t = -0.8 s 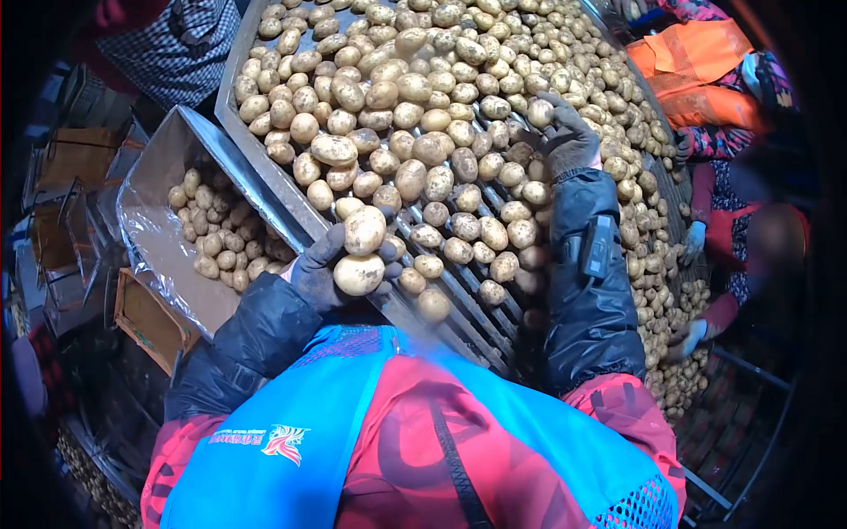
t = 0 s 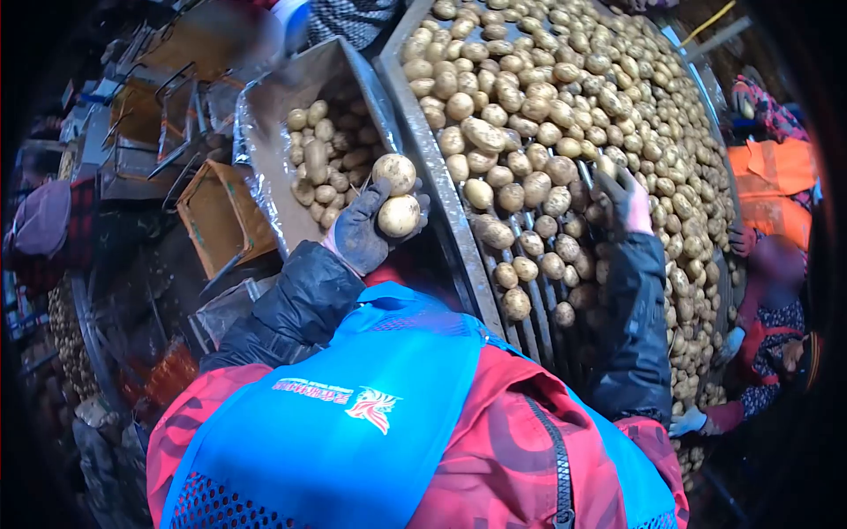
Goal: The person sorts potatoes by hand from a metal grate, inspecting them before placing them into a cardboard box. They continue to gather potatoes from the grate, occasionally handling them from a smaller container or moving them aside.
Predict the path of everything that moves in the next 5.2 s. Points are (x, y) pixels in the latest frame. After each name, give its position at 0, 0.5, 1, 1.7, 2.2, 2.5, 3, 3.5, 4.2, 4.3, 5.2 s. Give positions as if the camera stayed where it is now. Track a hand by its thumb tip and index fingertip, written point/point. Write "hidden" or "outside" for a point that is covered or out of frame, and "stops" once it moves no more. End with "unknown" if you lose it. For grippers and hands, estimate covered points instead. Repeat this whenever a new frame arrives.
round yellow potato: (606, 168) (515, 212) (402, 246) (393, 272) (358, 268) (289, 236) (220, 247) hidden hidden hidden hidden
small yellow potato: hidden hidden (485, 238) (403, 233) (359, 228) (283, 206) (208, 225) hidden hidden hidden hidden
left hand: (375, 179)/(403, 175) (373, 185)/(397, 168) (372, 217)/(420, 207) (383, 223)/(418, 227) (322, 223)/(379, 226) (258, 207)/(293, 195) (192, 234)/(216, 217) (196, 259)/(203, 249) (512, 206)/(530, 182) (504, 175)/(519, 147) (527, 208)/(544, 163)
right hand: (601, 177)/(599, 166) (502, 232)/(520, 193) (520, 208)/(482, 199) (457, 224)/(397, 229) (422, 248)/(401, 226) (455, 241)/(440, 227) (529, 238)/(514, 224) (577, 262)/(564, 248) (539, 336)/(585, 315) (547, 309)/(592, 286) (589, 195)/(624, 168)

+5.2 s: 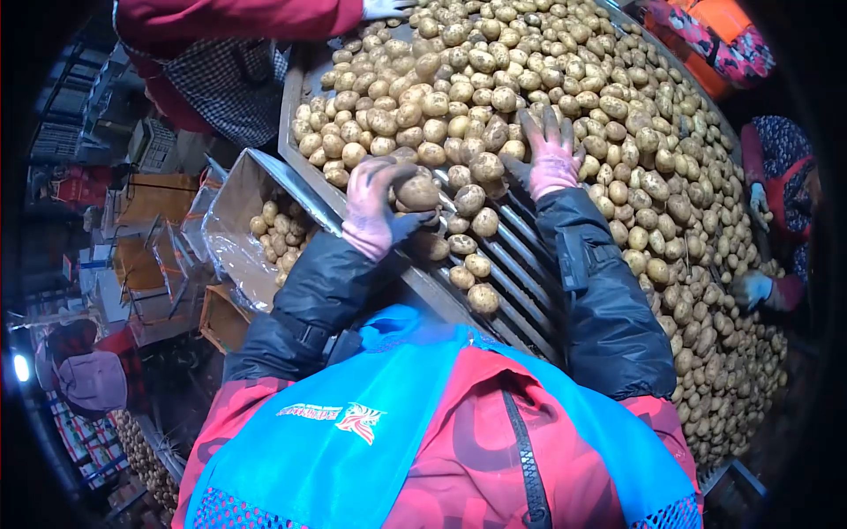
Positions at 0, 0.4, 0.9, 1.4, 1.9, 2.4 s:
large brownish potato: (418, 193) (267, 214) hidden hidden hidden hidden
oval yellow potato: hidden hidden hidden (424, 211) (310, 260) hidden
left hand: (428, 212)/(411, 167) (276, 228)/(242, 208) (323, 250)/(314, 226) (424, 221)/(423, 189) (330, 268)/(300, 243) (296, 285)/(265, 263)
right hand: (503, 159)/(522, 113) (522, 302)/(535, 260) (465, 262)/(447, 241) (484, 230)/(490, 187) (497, 246)/(518, 208) (491, 267)/(517, 225)

